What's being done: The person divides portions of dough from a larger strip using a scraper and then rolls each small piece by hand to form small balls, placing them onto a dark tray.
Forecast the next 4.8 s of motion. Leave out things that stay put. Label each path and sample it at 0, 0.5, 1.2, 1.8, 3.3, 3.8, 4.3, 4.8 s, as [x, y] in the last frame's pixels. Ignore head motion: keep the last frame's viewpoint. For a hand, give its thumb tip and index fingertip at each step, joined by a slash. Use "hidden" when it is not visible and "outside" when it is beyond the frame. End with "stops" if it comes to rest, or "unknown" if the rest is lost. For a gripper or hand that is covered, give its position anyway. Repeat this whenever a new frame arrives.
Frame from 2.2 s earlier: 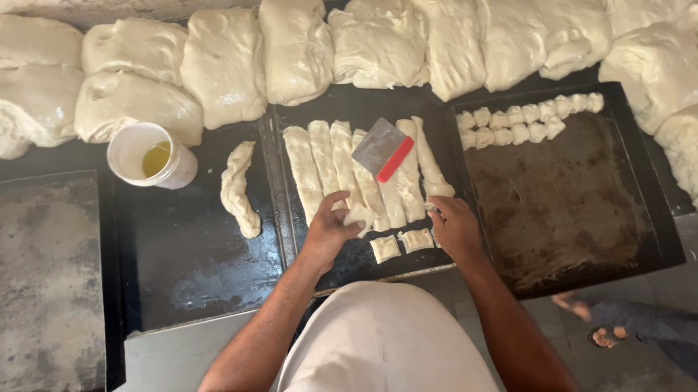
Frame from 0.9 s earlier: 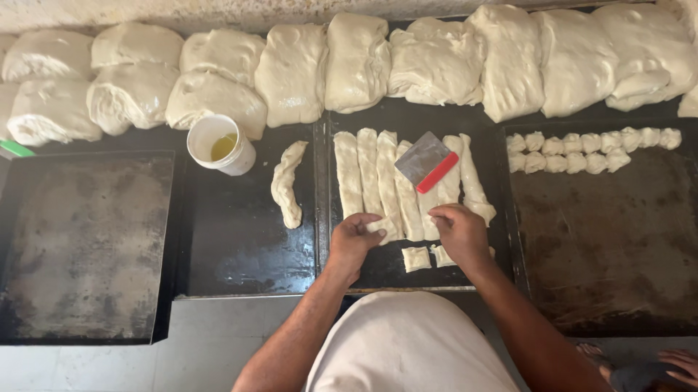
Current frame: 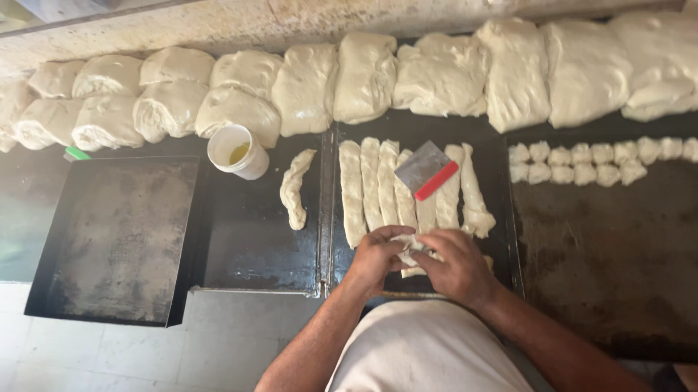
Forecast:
small dough piece: [410, 248] [417, 237] [472, 236] [406, 243] [661, 173] stops
small dough piece: [412, 271] [412, 271] [412, 271] [412, 271] [412, 271] [403, 264] [407, 250] [422, 251]
left hand: [401, 243]/[412, 231] [416, 250]/[406, 211] [398, 240]/[392, 229] [412, 248]/[414, 232] [388, 252]/[391, 248] [384, 247]/[383, 238] [403, 253]/[404, 237] [428, 259]/[424, 239]
right hand: [415, 255]/[416, 240] [417, 240]/[419, 229] [471, 203]/[452, 208] [423, 259]/[419, 242] [623, 201]/[625, 196] [403, 268]/[408, 261] [419, 245]/[415, 233] [425, 247]/[427, 243]

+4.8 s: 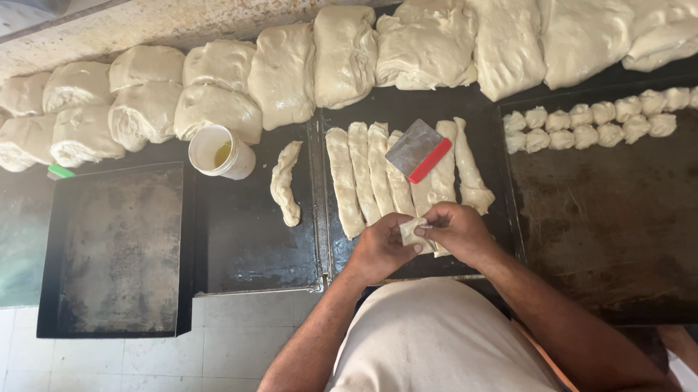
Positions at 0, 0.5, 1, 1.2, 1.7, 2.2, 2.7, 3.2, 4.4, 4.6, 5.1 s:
small dough piece: [416, 234] [397, 234] [407, 222] [413, 232] [418, 262] [452, 206] [406, 231] [404, 227] [691, 110] stops
left hand: [420, 244]/[414, 223] [391, 234]/[398, 222] [401, 242]/[382, 205] [403, 247]/[402, 218] [394, 260]/[402, 250] [379, 225]/[377, 220] [406, 239]/[396, 211] [394, 224]/[404, 215] [378, 230]/[383, 223] [386, 225]/[389, 218] [399, 231]/[402, 224]
right hand: [417, 231]/[419, 227] [400, 246]/[396, 237] [405, 229]/[405, 212] [405, 241]/[405, 226] [411, 268]/[415, 264] [469, 183]/[459, 194] [407, 227]/[411, 223] [408, 248]/[401, 238] outside [659, 139]/[666, 135] [437, 251]/[444, 245]

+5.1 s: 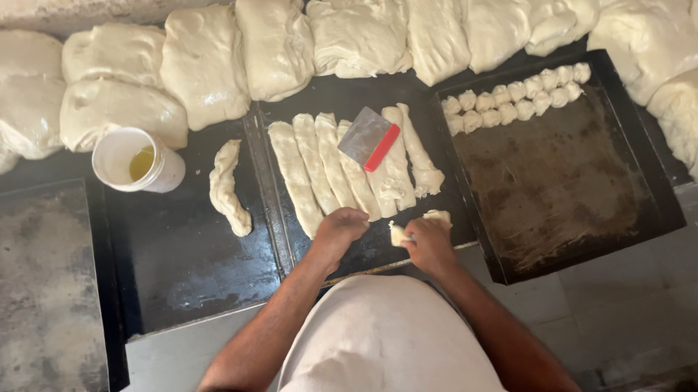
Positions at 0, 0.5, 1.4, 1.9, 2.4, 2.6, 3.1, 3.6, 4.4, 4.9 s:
small dough piece: [400, 234] [394, 233] [395, 239] [388, 222] [415, 251] [482, 301] [396, 225] [398, 224] [664, 83] [609, 94]
left hand: [368, 226]/[368, 219] [395, 240]/[389, 226] [394, 232]/[399, 221] [404, 233]/[392, 202] [407, 238]/[418, 227] [377, 209]/[385, 209] [406, 240]/[398, 190] [394, 225]/[404, 213] [364, 216]/[367, 209] [364, 217]/[367, 210]
right hand: [402, 240]/[408, 234] [402, 231]/[403, 227] [410, 248]/[408, 241] [398, 230]/[400, 212] [435, 267]/[434, 260] [545, 296]/[508, 289] [412, 216]/[417, 207] [411, 250]/[410, 234] outside [616, 112]/[617, 111]

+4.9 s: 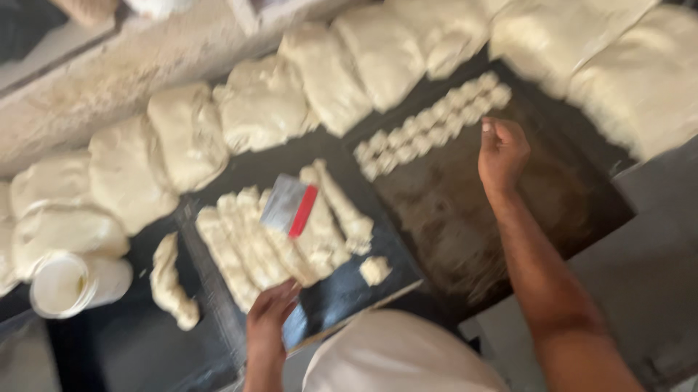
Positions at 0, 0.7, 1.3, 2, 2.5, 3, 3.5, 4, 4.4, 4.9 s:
small dough piece: [375, 270] [325, 299] [325, 312] [302, 316] [290, 307] [366, 301] [358, 313] [265, 292] [292, 290] [323, 293]
left hand: [283, 297]/[288, 286] [303, 314]/[304, 295] [325, 321]/[323, 290] [308, 315]/[305, 298] [287, 310]/[285, 292] [358, 304]/[360, 286] [357, 312]/[356, 293] [257, 299]/[254, 278] [282, 293]/[284, 277] [318, 296]/[317, 277]
right hand: [484, 128]/[487, 125] [332, 301]/[333, 289] [342, 288]/[333, 283] [313, 322]/[312, 311] [382, 289]/[379, 289] [419, 313]/[420, 305] [374, 315]/[380, 311] [522, 271]/[518, 266] [553, 289]/[520, 287] [491, 272]/[496, 269]

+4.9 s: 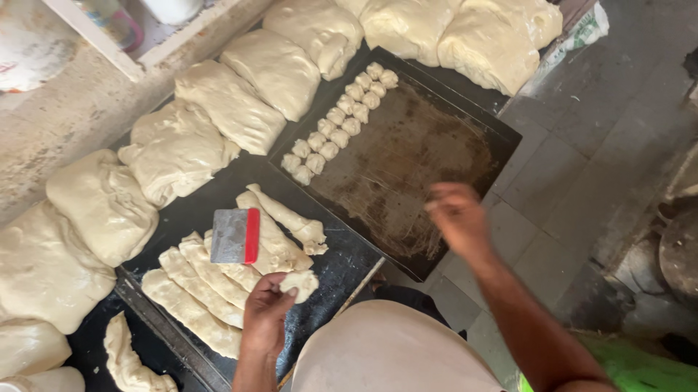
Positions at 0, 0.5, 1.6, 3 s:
small dough piece: [299, 285] [299, 308] [299, 290] [308, 285]
left hand: [296, 291]/[289, 275] [300, 305]/[289, 297] [308, 291]/[299, 275] [314, 293]/[295, 275]
right hand: [430, 209]/[432, 204] [303, 310]/[301, 299] [312, 285]/[300, 271] [307, 278]/[309, 269]

